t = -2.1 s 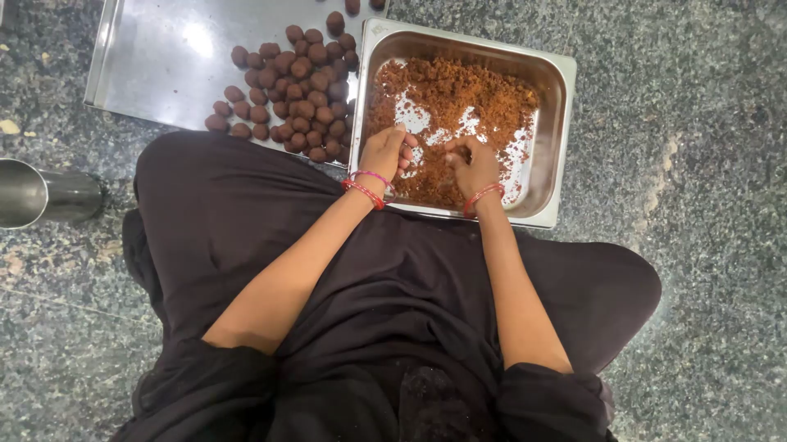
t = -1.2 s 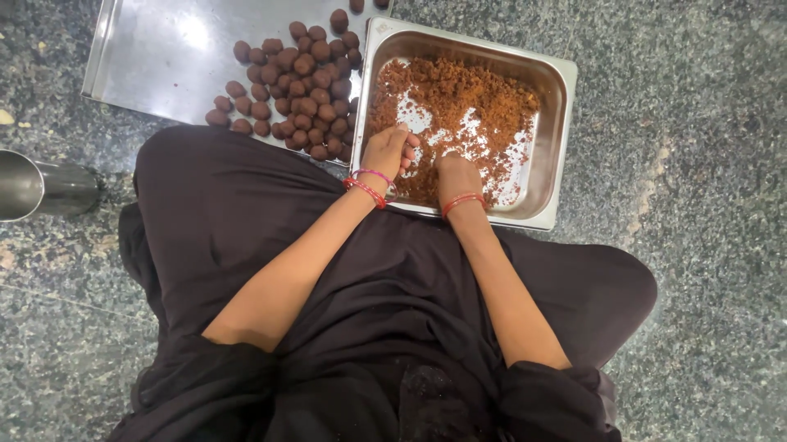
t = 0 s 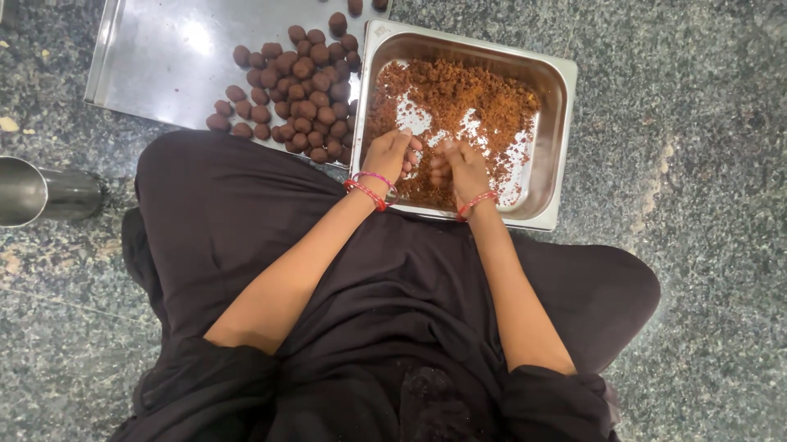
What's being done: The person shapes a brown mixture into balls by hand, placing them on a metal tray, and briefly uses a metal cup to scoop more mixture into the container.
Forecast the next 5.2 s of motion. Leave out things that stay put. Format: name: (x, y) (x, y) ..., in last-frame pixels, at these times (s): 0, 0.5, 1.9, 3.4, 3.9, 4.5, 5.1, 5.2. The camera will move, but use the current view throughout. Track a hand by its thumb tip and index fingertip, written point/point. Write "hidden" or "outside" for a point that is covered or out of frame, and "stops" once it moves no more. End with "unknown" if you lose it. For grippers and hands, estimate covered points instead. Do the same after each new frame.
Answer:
right hand: (450, 140)/(440, 154) (458, 133)/(450, 161) (443, 145)/(438, 146) (437, 143)/(440, 147) (476, 124)/(465, 162) (474, 122)/(469, 160) (459, 124)/(460, 155) (465, 124)/(463, 155)

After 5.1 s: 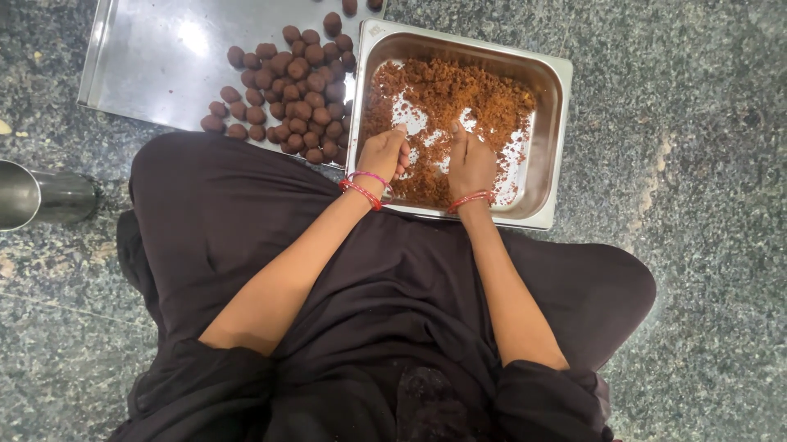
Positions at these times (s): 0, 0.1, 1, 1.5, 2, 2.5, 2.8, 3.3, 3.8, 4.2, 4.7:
right hand: (456, 124)/(458, 155) (463, 124)/(461, 154) (469, 125)/(457, 154) (443, 134)/(444, 144) (467, 121)/(466, 158) (456, 129)/(451, 151) (498, 120)/(484, 154) (467, 124)/(460, 156) (459, 125)/(453, 154) (468, 126)/(457, 145) (441, 134)/(438, 152)

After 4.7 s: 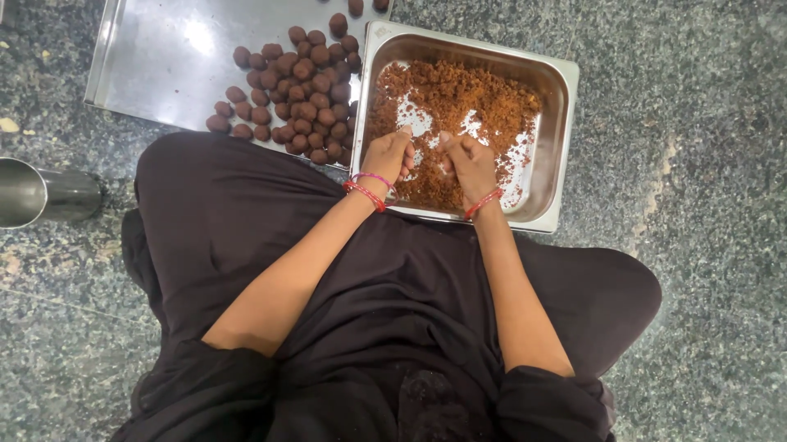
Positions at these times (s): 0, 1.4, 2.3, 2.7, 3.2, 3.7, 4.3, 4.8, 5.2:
right hand: (446, 135)/(442, 153) (452, 127)/(450, 157) (467, 123)/(458, 162) (472, 126)/(465, 164) (461, 130)/(453, 158) (456, 128)/(446, 153) (456, 131)/(446, 146) (497, 122)/(485, 156) (474, 125)/(465, 151)

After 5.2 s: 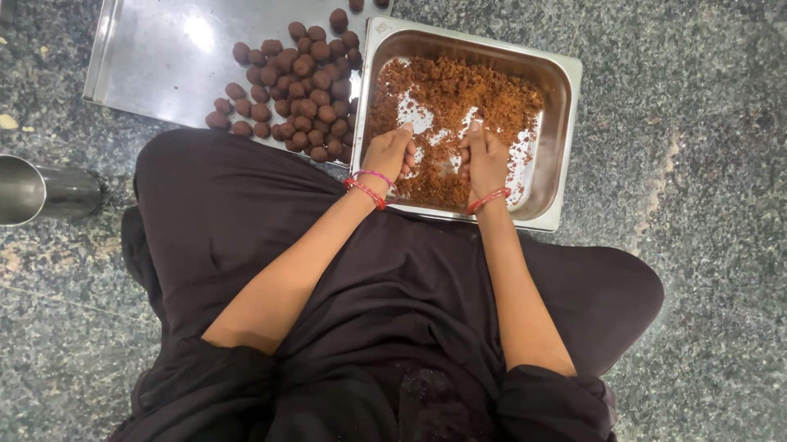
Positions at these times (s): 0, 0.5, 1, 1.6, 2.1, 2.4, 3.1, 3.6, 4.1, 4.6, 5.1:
right hand: (476, 123)/(466, 148) (455, 126)/(451, 149) (481, 119)/(472, 150) (478, 118)/(474, 157) (457, 121)/(456, 155) (464, 122)/(455, 151) (457, 116)/(455, 157) (454, 122)/(449, 150) (458, 121)/(452, 149) (477, 117)/(465, 156) (462, 123)/(458, 152)

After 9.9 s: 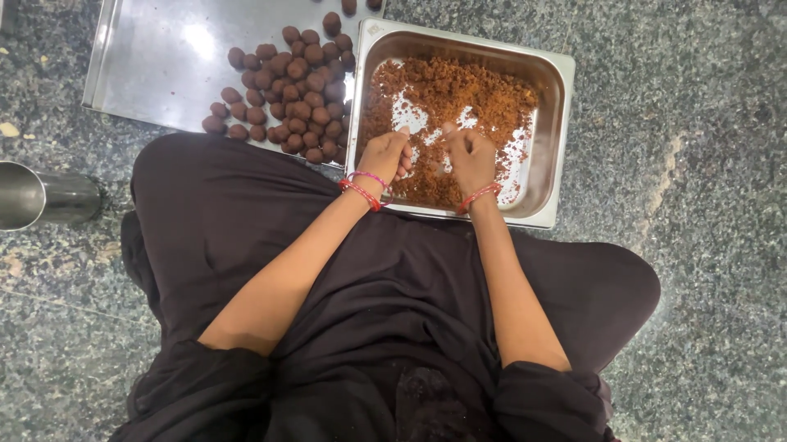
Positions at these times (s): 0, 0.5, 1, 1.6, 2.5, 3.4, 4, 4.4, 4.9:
brown mixture ball: (464, 146) hidden hidden (466, 144) hidden (295, 120) (257, 146) stops
left hand: (405, 129)/(407, 155) (405, 129)/(407, 155) (405, 129)/(407, 155) (404, 129)/(407, 154) (403, 129)/(406, 155) (417, 138)/(418, 163) (405, 129)/(412, 152) (384, 116)/(395, 142) (390, 118)/(400, 144)
right hand: (448, 126)/(448, 151) (468, 119)/(460, 145) (478, 115)/(474, 153) (467, 118)/(462, 152) (482, 118)/(480, 155) (290, 120)/(292, 96) (469, 151)/(462, 131) (433, 168)/(441, 153) (440, 136)/(429, 112)

